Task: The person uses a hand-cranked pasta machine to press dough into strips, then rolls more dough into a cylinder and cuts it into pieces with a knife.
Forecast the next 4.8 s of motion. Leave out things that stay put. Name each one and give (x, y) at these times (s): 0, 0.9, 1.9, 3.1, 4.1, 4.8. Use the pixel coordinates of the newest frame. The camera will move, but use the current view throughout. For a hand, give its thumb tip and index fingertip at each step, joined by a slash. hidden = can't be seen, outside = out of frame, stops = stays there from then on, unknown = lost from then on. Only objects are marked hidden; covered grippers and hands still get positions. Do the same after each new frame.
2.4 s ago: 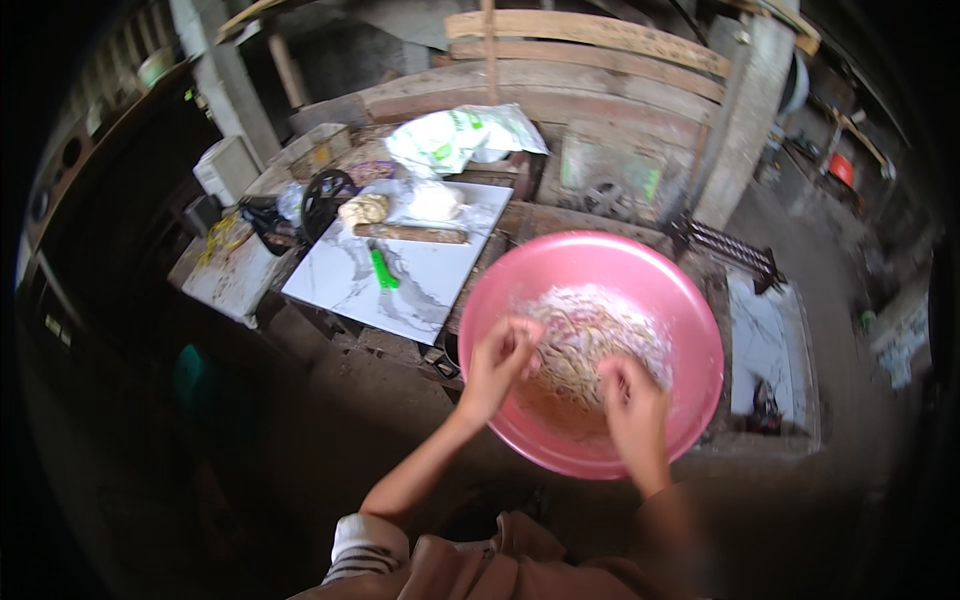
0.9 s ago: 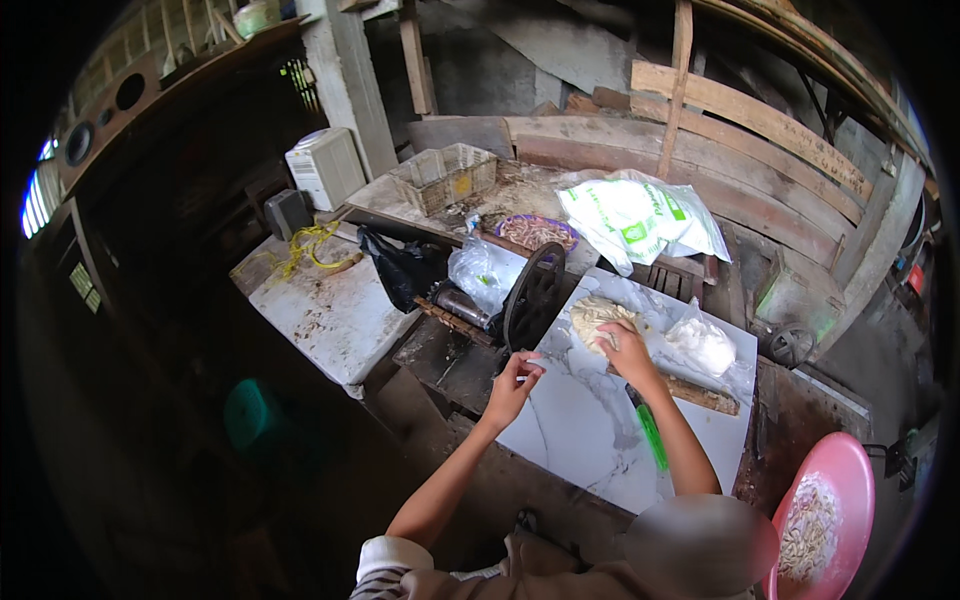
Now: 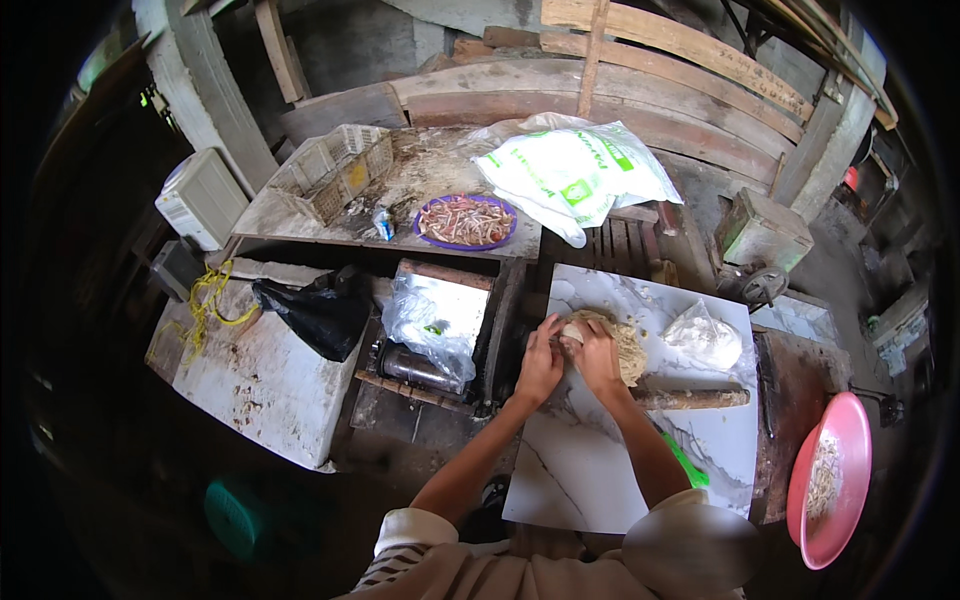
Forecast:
small dough ball: hidden hidden (607, 314) (696, 456) (663, 451) (677, 451)
left hand: (554, 351)/(555, 314) (563, 354)/(566, 325) (559, 357)/(565, 327) (674, 431)/(678, 421) (654, 419)/(658, 441) (634, 407)/(614, 375)
right hand: (567, 342)/(574, 324) (631, 320)/(622, 310) (607, 311)/(604, 316) (720, 422)/(708, 444) (707, 436)/(711, 424) (672, 451)/(669, 432)

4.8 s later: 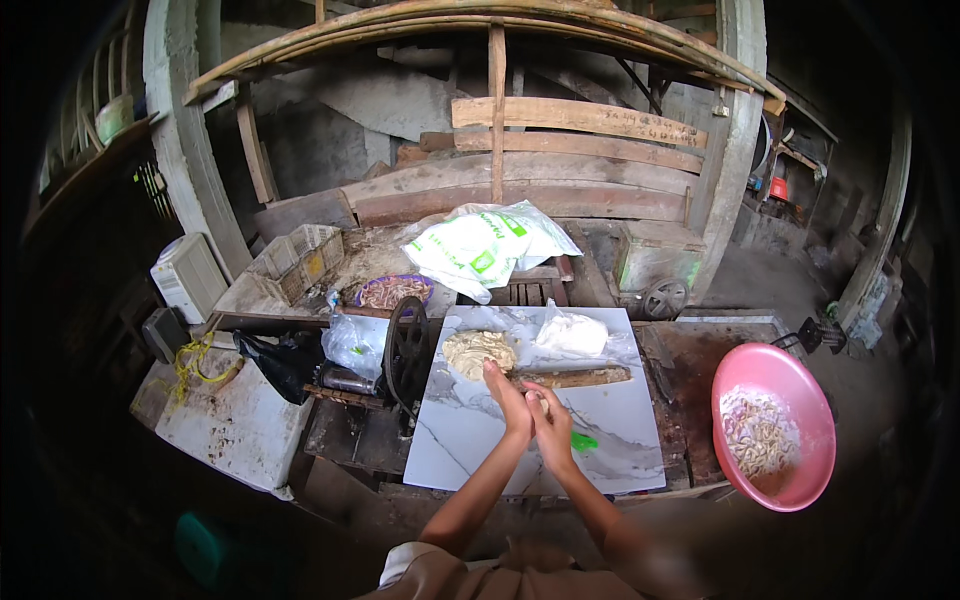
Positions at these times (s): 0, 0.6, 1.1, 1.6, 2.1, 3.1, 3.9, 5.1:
small dough ball: (548, 407) (555, 401) (552, 414) (547, 421) (541, 429) hidden (556, 424) hidden
left hand: (489, 365)/(487, 359) (528, 366)/(547, 351) (527, 376)/(544, 398) (503, 383)/(519, 380) (495, 381)/(496, 362) (528, 378)/(532, 363) (537, 377)/(561, 380) (496, 395)/(534, 383)
right hand: (528, 395)/(528, 386) (564, 368)/(552, 378) (591, 379)/(584, 375) (526, 406)/(529, 396) (541, 407)/(530, 407) (549, 392)/(542, 378) (563, 393)/(546, 381) (498, 414)/(496, 389)

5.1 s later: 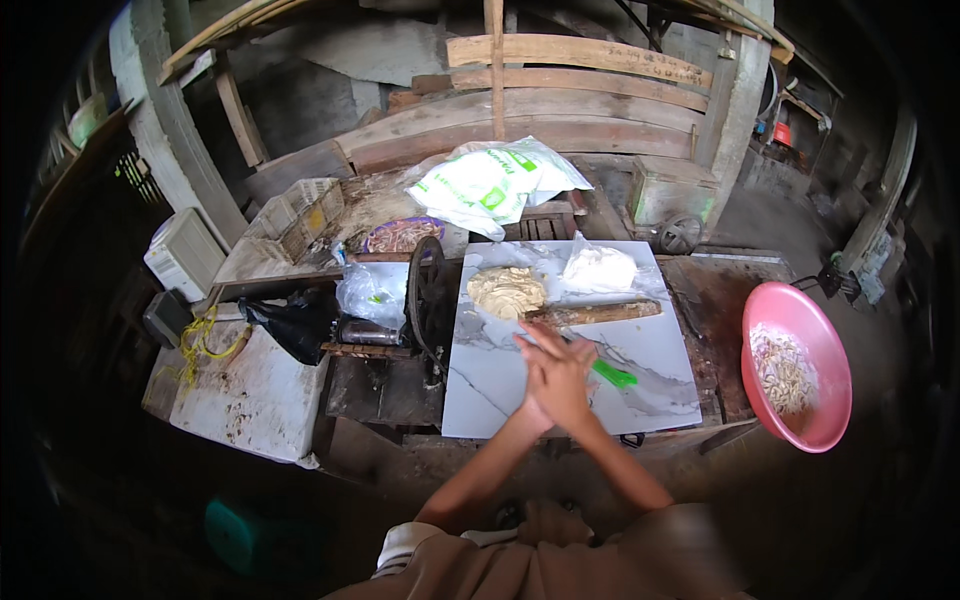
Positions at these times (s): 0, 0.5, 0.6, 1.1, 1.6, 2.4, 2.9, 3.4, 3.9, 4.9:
small dough ball: hidden (531, 367) (539, 367) hidden hidden (545, 380) (545, 387) (531, 387) (529, 386) (524, 385)
green-handled knife: (606, 369) (606, 369) (606, 369) (606, 369) (594, 343) (704, 366) (674, 354) stops
wooden rolling pin: (591, 313) (591, 313) (591, 313) (591, 313) (591, 313) (591, 313) (588, 317) (589, 336) (566, 383) (575, 388)
left hand: (524, 335)/(562, 319) (515, 357)/(539, 356) (505, 358)/(516, 353) (489, 357)/(491, 348) (567, 357)/(571, 335) (641, 356)/(638, 324) (555, 399)/(548, 370) (536, 401)/(536, 372) (510, 375)/(510, 363) (503, 395)/(491, 365)
right hand: (532, 356)/(528, 329) (540, 360)/(541, 372) (540, 356)/(541, 367) (514, 377)/(527, 344) (585, 371)/(588, 354) (655, 333)/(663, 318) (568, 332)/(562, 311) (573, 348)/(572, 320) (546, 400)/(537, 374) (535, 389)/(538, 360)

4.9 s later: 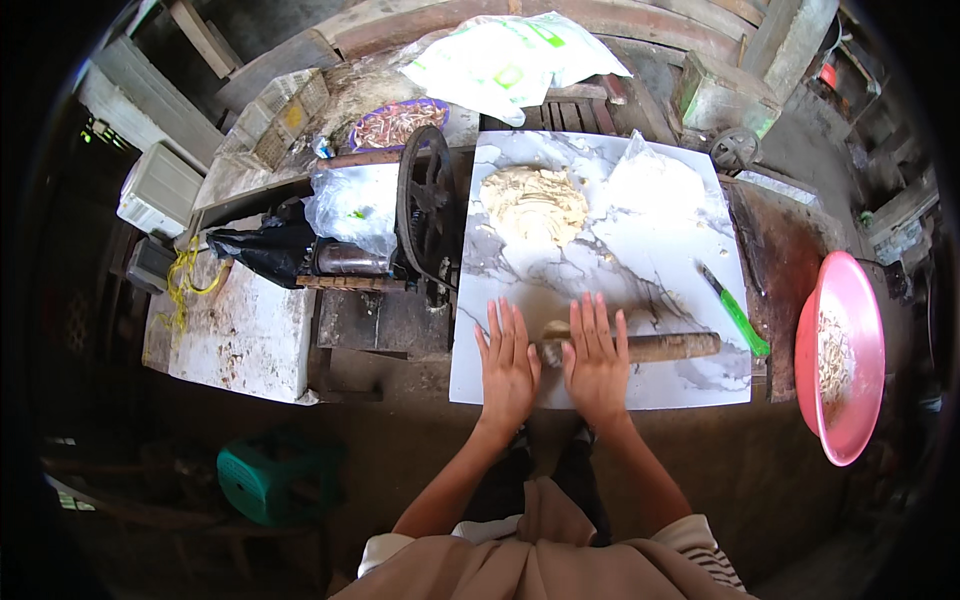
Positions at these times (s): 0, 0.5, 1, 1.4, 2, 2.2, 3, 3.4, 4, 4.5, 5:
wooden rolling pin: (622, 349) (617, 324) (614, 366) (616, 351) (620, 354) (620, 333) (623, 326) (622, 358) (621, 347) (621, 343) (619, 339)
left hand: (529, 347)/(514, 308) (537, 288)/(512, 248) (537, 353)/(526, 315) (543, 319)/(545, 306) (520, 326)/(517, 295) (518, 290)/(514, 258) (518, 280)/(515, 251) (521, 330)/(520, 302) (517, 333)/(509, 298) (517, 336)/(498, 294) (521, 328)/(494, 291)
right hand: (571, 344)/(578, 306) (572, 285)/(583, 256) (578, 373)/(586, 338) (595, 357)/(591, 328) (588, 318)/(595, 297) (591, 283)/(599, 256) (580, 273)/(599, 234) (582, 323)/(598, 281) (571, 324)/(585, 278) (563, 333)/(574, 283) (559, 330)/(569, 279)

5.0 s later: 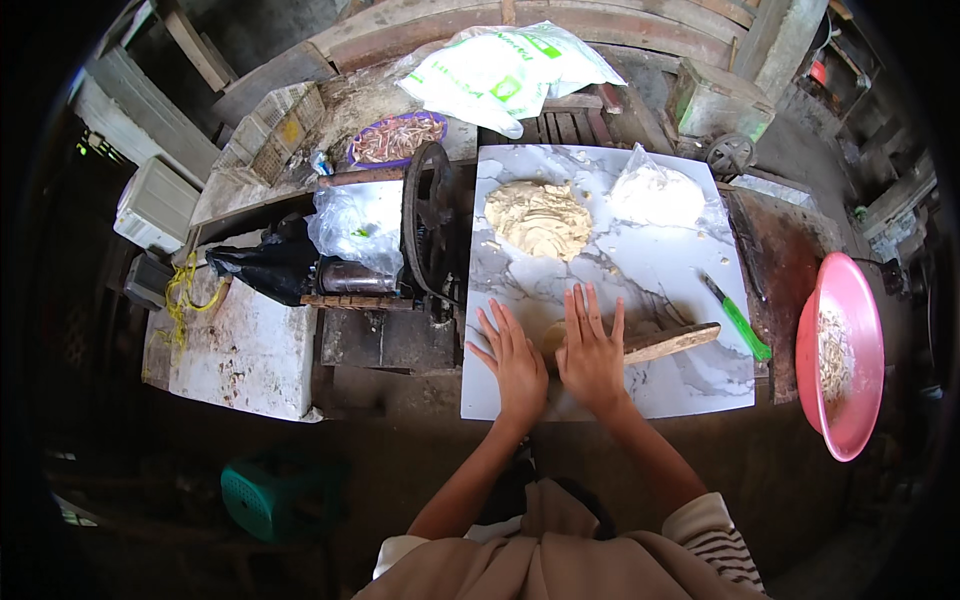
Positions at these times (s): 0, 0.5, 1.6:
wooden rolling pin: (626, 351) (623, 371) (625, 356)

